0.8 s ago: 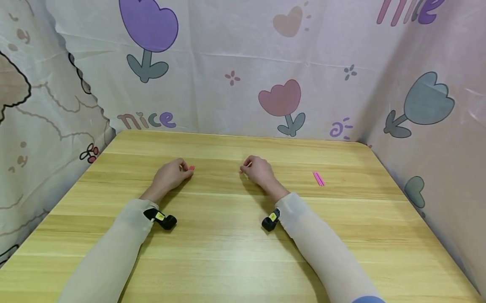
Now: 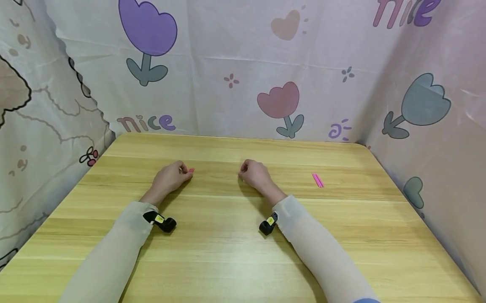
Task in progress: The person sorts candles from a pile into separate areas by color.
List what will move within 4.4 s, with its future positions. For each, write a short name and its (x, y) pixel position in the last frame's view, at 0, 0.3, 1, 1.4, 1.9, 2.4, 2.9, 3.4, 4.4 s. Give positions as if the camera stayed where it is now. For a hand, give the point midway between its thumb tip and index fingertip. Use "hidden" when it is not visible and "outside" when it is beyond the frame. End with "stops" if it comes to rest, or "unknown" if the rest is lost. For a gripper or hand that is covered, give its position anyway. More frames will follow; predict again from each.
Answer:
light pink candle: (242, 170) (243, 171) (240, 171) (239, 171) (241, 171) (239, 173) (237, 174) (235, 177) (237, 171)

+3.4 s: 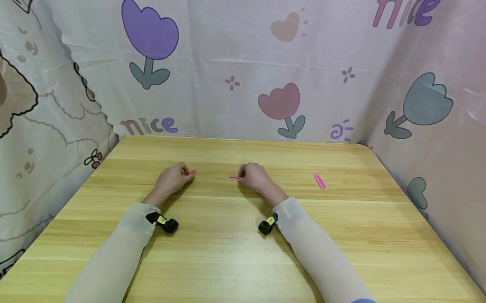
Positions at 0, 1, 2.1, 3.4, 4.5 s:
light pink candle: (236, 178) (238, 172) (253, 161) (299, 164) (326, 180)
right hand: (235, 180) (231, 175) (246, 163) (294, 165) (322, 175)

